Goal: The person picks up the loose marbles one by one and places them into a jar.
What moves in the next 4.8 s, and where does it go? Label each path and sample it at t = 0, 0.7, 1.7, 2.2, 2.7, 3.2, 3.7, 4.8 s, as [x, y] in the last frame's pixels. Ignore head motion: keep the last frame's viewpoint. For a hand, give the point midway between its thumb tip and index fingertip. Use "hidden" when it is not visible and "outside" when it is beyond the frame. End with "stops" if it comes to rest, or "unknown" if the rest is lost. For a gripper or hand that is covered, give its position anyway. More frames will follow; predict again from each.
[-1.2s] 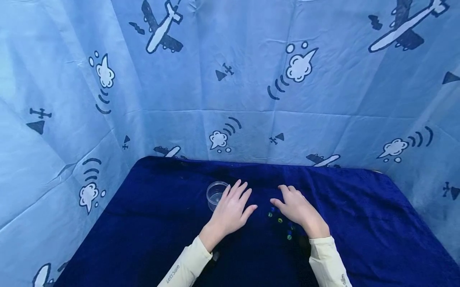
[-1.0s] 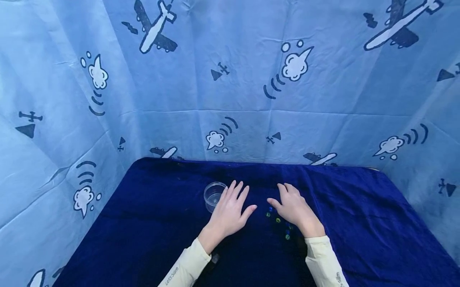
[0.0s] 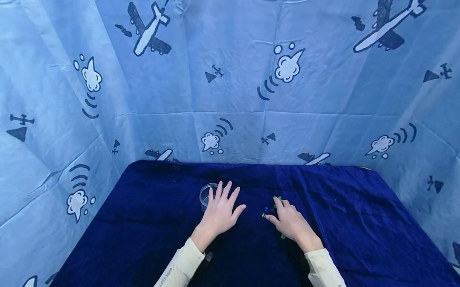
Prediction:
small clear plastic jar: [211, 198] [213, 199] [233, 209] stops
green glass marble: hidden hidden hidden [274, 210] [267, 201] [242, 202] [238, 204] [237, 204]
left hand: [251, 196] [228, 189] [244, 204] stops
right hand: [279, 206] [284, 205] [287, 215] [283, 209] [274, 199] [250, 200] [246, 203] [246, 203]

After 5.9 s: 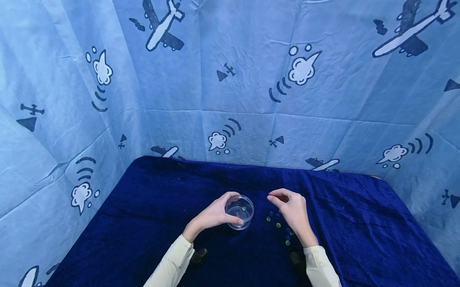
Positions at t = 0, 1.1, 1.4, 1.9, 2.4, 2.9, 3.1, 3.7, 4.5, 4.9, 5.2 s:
blue glass marble: hidden [285, 215] [284, 215] [283, 209] [277, 198] [256, 201] [251, 204] [244, 209] stops
right hand: [277, 195] [294, 215] [293, 216] [292, 210] [286, 198] [266, 201] [260, 204] [253, 209] stops

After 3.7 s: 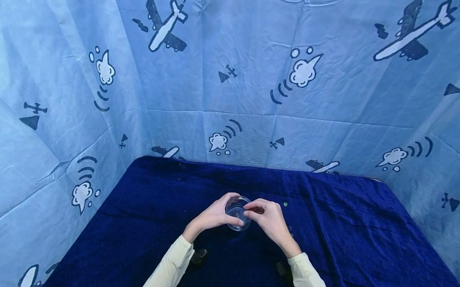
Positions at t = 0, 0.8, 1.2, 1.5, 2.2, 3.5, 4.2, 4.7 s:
right hand: [253, 210] [253, 211] [253, 210] [253, 210] [253, 210] [286, 197] [291, 207] [289, 211]

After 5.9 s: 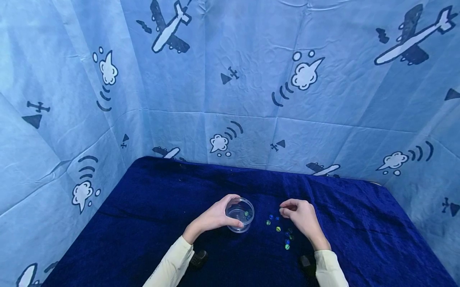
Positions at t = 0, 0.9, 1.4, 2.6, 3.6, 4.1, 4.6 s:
green glass marble: [280, 208] [256, 206] [246, 210] [245, 211] [238, 209] [244, 211] [243, 211]
right hand: [289, 209] [264, 206] [255, 210] [254, 210] [256, 209] [273, 201] [290, 199]

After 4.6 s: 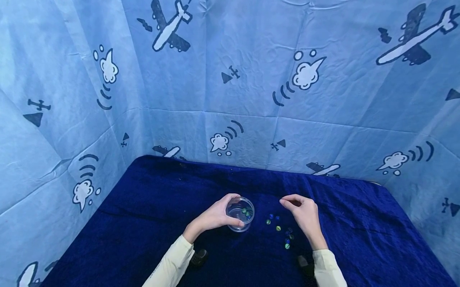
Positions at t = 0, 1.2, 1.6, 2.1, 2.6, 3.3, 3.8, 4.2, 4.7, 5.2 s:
green glass marble: [286, 206] [286, 206] [285, 204] [284, 206] [283, 198] [254, 202] [245, 206] stops
right hand: [290, 199] [296, 202] [293, 204] [293, 207] [291, 198] [263, 202] [254, 206] [255, 206] [255, 205] [265, 198]

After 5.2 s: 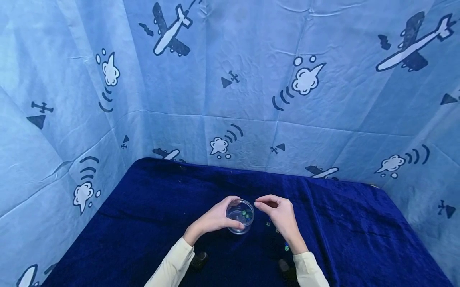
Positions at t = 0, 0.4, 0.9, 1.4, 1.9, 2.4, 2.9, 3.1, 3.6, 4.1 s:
dark blue glass marble: [289, 233] [289, 233] [289, 233] [289, 233] [289, 233] [289, 233] [291, 228] [292, 224] [285, 212] [267, 207]
right hand: [264, 201] [282, 200] [298, 214] [297, 225] [297, 233] [298, 235] [299, 228] [300, 224] [294, 209] [276, 206]

